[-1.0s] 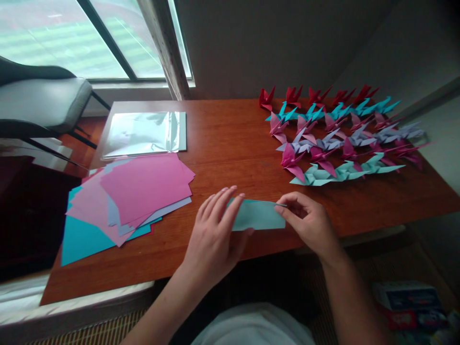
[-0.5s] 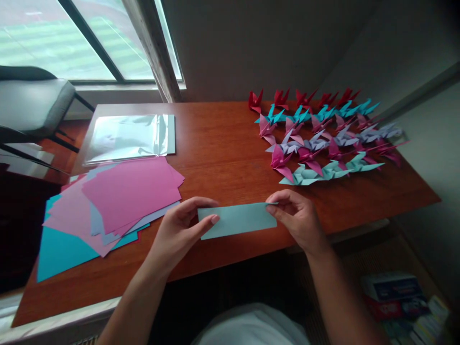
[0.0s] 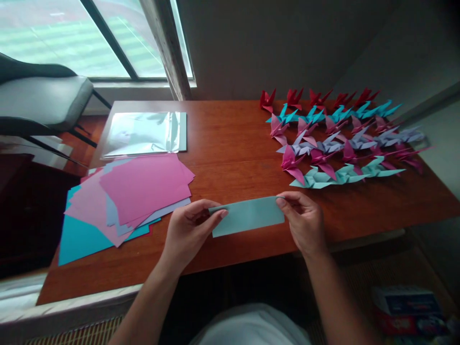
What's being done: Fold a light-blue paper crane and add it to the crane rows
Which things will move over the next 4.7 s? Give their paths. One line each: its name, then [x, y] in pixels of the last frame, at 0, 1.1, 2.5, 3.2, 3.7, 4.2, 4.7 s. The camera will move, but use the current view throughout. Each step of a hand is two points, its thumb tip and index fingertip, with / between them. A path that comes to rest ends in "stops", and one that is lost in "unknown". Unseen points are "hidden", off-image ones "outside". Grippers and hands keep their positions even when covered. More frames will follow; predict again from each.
light-blue origami paper sheet: [247, 216] [246, 215] [246, 215] [244, 218] [244, 217] [239, 208] [239, 208]
left hand: [227, 214]/[224, 214] [225, 211]/[221, 211] [224, 210]/[220, 211] [221, 210]/[218, 209] [222, 211]/[218, 208] [212, 202]/[212, 205] [215, 203]/[225, 195]
right hand: [276, 200]/[277, 199] [276, 202]/[278, 198] [276, 202]/[277, 198] [274, 204]/[275, 202] [273, 203]/[273, 203] [261, 193]/[263, 198] [260, 194]/[255, 194]

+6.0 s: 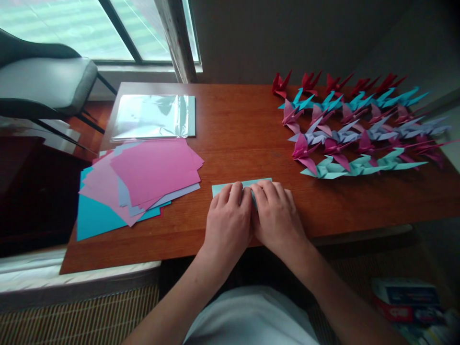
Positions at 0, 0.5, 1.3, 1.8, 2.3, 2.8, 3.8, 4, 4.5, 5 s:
light-blue origami paper sheet: [245, 190] [248, 194] [243, 196] [243, 194] [243, 194] [244, 196] [249, 221] [251, 226] [282, 250] [276, 261]
left hand: [249, 207]/[251, 193] [245, 206]/[249, 191] [219, 212]/[231, 195] [259, 247]/[252, 213] [274, 248]/[256, 210] [237, 251]/[229, 216] [252, 249]/[259, 234] [252, 254]/[262, 242] [249, 254]/[257, 253] [249, 243]/[257, 236]
right hand: [251, 201]/[250, 192] [291, 203]/[280, 189] [262, 218]/[247, 201] [254, 229]/[246, 208] [278, 223]/[273, 202] [276, 224]/[273, 202] [279, 258]/[268, 253] [279, 275]/[269, 253] [313, 250]/[309, 249] [295, 220]/[288, 220]

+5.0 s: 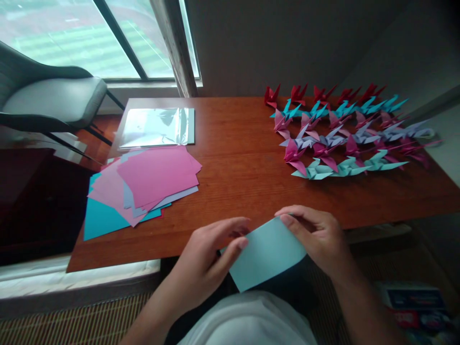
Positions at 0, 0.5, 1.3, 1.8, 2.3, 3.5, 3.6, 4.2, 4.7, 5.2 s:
light-blue origami paper sheet: [266, 253] [261, 223] [260, 229] [247, 218] [250, 230] [248, 227] [251, 224] [250, 219] [253, 223] [252, 210]
left hand: [241, 237]/[249, 231] [249, 212]/[252, 217] [276, 255]/[274, 220] [231, 221]/[234, 232] [226, 221]/[229, 222] [216, 213]/[213, 189] [214, 219]/[221, 201] [229, 235]/[237, 224] [231, 239]/[239, 231] [232, 224]/[224, 207]
right hand: [284, 216]/[278, 217] [274, 226]/[265, 230] [258, 243]/[260, 250] [278, 218]/[279, 222] [280, 216]/[280, 217] [282, 227]/[277, 227] [285, 220]/[279, 223] [286, 224]/[280, 204] [280, 239]/[275, 226] [280, 219]/[276, 219]

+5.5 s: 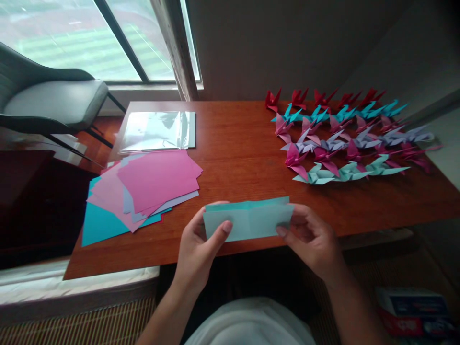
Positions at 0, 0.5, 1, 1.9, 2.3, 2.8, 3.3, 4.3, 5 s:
light-blue origami paper sheet: [248, 220] [251, 225] [252, 229] stops
left hand: [232, 221]/[224, 203] [232, 223]/[230, 226] [228, 224]/[226, 225] [233, 222]/[231, 227] [233, 222]/[231, 230] [232, 222]/[231, 229] [228, 224]/[228, 225] stops
right hand: [277, 230]/[279, 211] [279, 211]/[277, 214] [282, 211]/[281, 213] [286, 214]/[287, 213] [286, 216]/[288, 211] [285, 216]/[289, 211] [284, 217]/[283, 218] [281, 215]/[281, 214] [283, 214]/[283, 213]

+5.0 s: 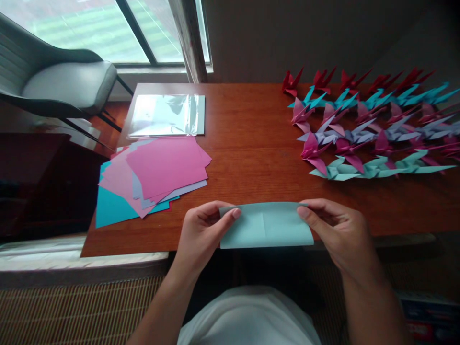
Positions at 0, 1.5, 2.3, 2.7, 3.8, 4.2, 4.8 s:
light-blue origami paper sheet: [264, 225] [259, 214] [254, 199] [252, 199] [253, 193] stops
left hand: [243, 211]/[239, 216] [239, 205]/[235, 204] [232, 191]/[238, 184] [239, 194]/[245, 197] [256, 210]/[256, 198] [252, 211]/[255, 194] [254, 210]/[256, 198]
right hand: [296, 210]/[296, 208] [286, 202]/[285, 201] [276, 189]/[274, 183] [263, 192]/[265, 188] [259, 204]/[256, 204] [282, 208]/[279, 208] [258, 202]/[256, 204]

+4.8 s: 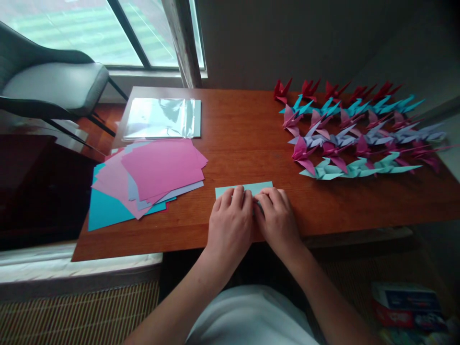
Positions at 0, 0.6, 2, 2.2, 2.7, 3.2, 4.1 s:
light-blue origami paper sheet: [249, 193] [244, 200] [245, 198] [245, 197] [245, 197] [251, 202] [250, 200]
left hand: [248, 209]/[250, 197] [206, 220]/[221, 197] [234, 253]/[221, 216] [262, 254]/[252, 217] [269, 249]/[260, 214] [268, 253]/[262, 221] [237, 206]/[236, 199]
right hand: [253, 202]/[251, 203] [254, 202]/[252, 204] [266, 204]/[264, 198] [265, 205]/[263, 198] [276, 196]/[272, 186] [272, 195]/[272, 198] [270, 207]/[266, 197]

